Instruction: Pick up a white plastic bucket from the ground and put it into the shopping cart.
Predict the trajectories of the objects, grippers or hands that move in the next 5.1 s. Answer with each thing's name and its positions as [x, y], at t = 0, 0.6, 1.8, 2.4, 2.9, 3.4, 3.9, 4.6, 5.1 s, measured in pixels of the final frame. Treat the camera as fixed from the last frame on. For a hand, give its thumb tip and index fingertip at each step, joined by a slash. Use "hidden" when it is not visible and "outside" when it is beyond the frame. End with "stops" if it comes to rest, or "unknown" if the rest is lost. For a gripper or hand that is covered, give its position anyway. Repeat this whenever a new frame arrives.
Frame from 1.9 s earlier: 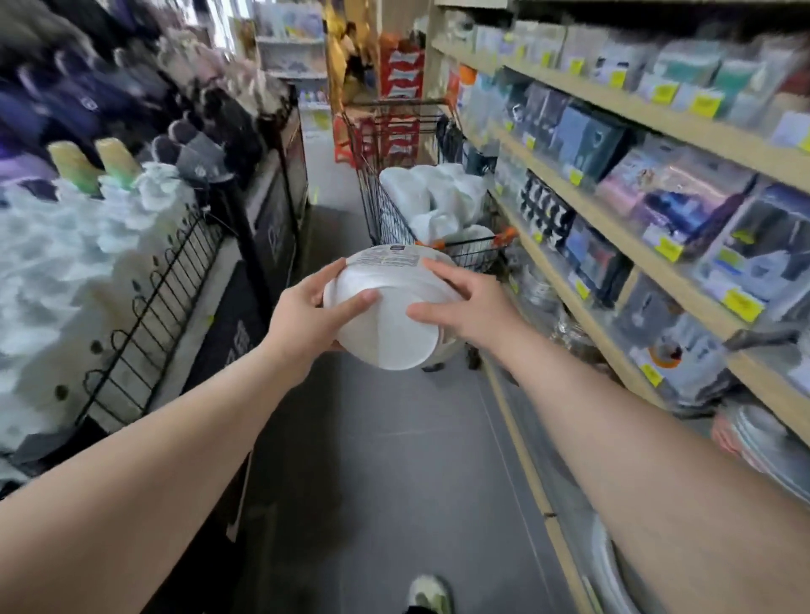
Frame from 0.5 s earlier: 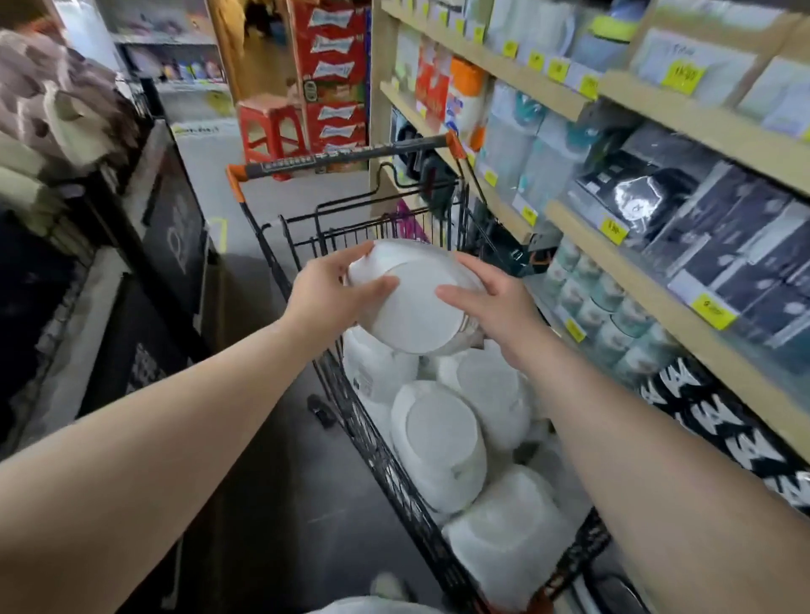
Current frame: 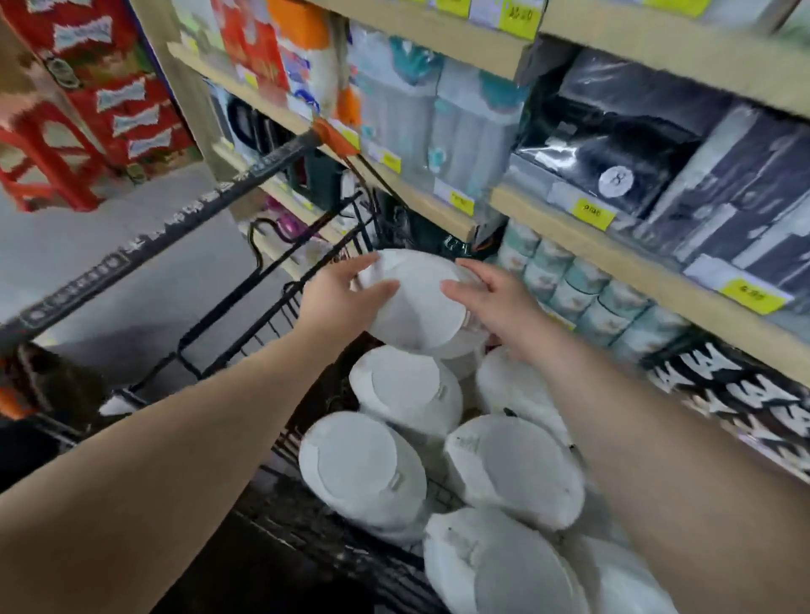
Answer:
white plastic bucket: [420, 301] [416, 251] hidden hidden hidden hidden hidden hidden hidden
left hand: [396, 270]/[375, 244] [396, 261]/[387, 226] unknown
right hand: [433, 276]/[446, 255] [429, 219]/[438, 245] unknown

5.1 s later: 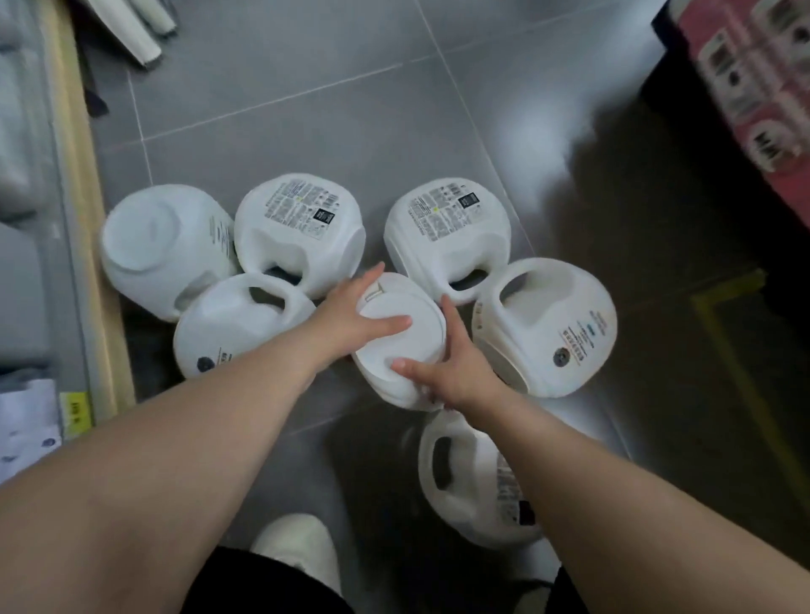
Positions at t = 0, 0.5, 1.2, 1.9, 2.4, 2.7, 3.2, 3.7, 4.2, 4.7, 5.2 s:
white plastic bucket: [400, 339] [354, 267] hidden hidden hidden hidden hidden hidden hidden hidden hidden
left hand: [419, 321]/[388, 264] [361, 210]/[298, 101] unknown
right hand: [385, 364]/[441, 297] [355, 327]/[412, 176] unknown

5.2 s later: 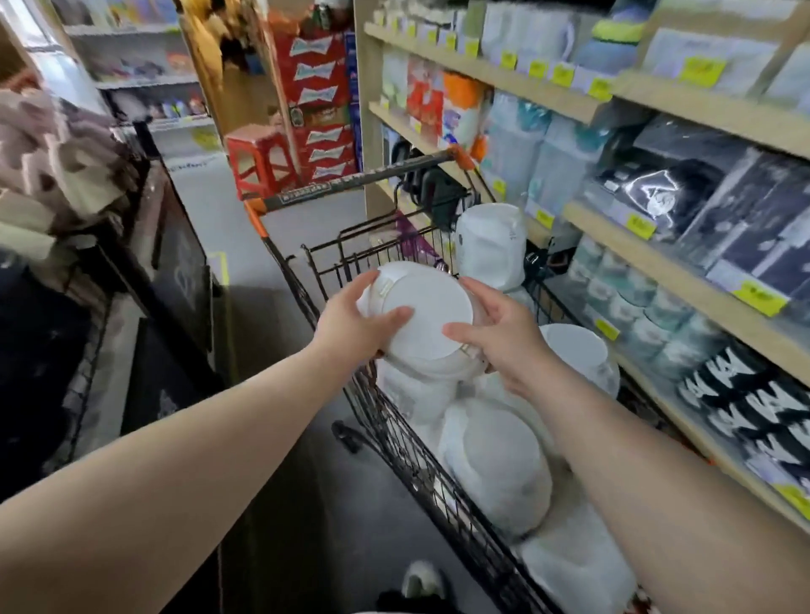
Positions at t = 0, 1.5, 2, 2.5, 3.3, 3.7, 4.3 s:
white plastic bucket: [421, 319] [428, 228] hidden hidden hidden hidden hidden
left hand: [411, 300]/[376, 266] [642, 319]/[654, 296] unknown
right hand: [435, 330]/[453, 277] [690, 366]/[735, 373] unknown

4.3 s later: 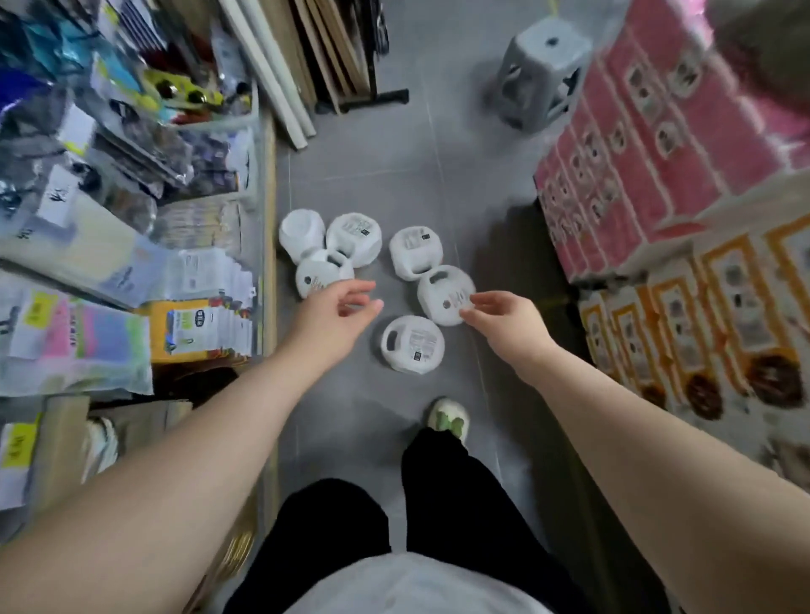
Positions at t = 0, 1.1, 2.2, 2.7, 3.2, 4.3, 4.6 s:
white plastic bucket: [413, 344] [409, 347] [240, 170] [36, 108] outside hidden hidden
left hand: [378, 303]/[375, 287] [411, 328]/[399, 320] [236, 174]/[186, 118] [20, 90]/outside outside unknown
right hand: [460, 308]/[469, 297] [411, 334]/[432, 327] [247, 184]/[270, 119] [79, 117]/[0, 33] outside unknown

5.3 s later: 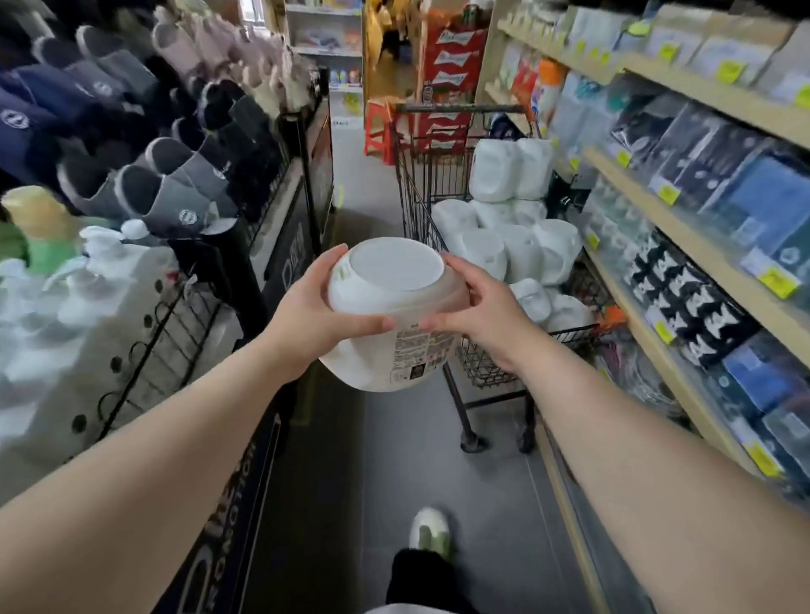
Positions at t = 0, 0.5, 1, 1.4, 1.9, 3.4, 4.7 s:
white plastic bucket: [392, 314] [405, 175] [438, 148] [457, 163] [451, 157] hidden hidden
left hand: [392, 323]/[349, 245] [408, 171]/[387, 132] [433, 146]/[440, 120] [447, 163]/[462, 140] [437, 157]/[461, 142] outside unknown
right hand: [418, 328]/[435, 254] [422, 188]/[433, 145] [441, 159]/[475, 140] [458, 172]/[492, 161] [450, 156]/[479, 151] unknown

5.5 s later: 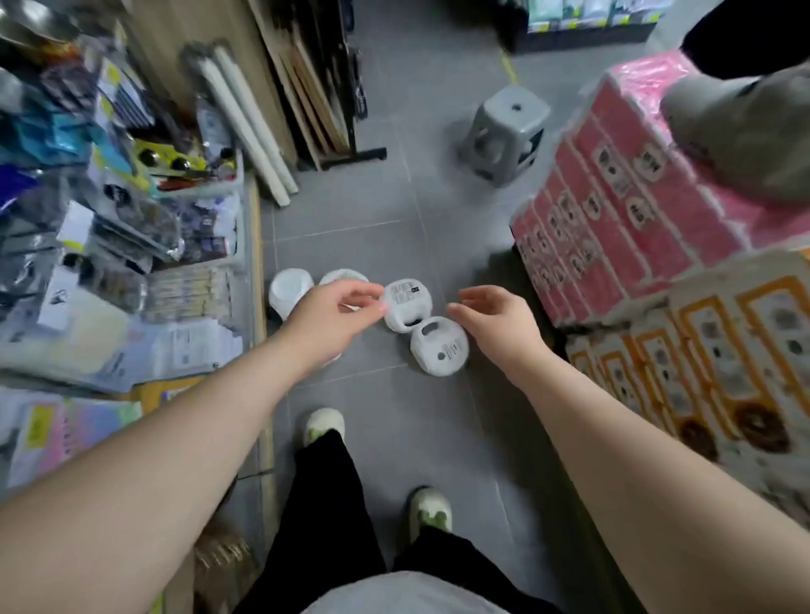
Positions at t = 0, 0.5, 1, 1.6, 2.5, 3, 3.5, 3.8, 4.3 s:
white plastic bucket: [439, 346] [439, 346] [441, 342] [446, 331] [585, 218] [764, 419] hidden hidden hidden
left hand: [387, 303]/[389, 291] [418, 289]/[421, 283] [430, 338]/[429, 325] [435, 342]/[439, 323] [571, 215]/[586, 170] [744, 401]/outside unknown
right hand: [449, 303]/[457, 293] [448, 323]/[471, 315] [416, 360]/[461, 344] [431, 344]/[467, 332] [600, 210]/[665, 207] [784, 438]/outside unknown

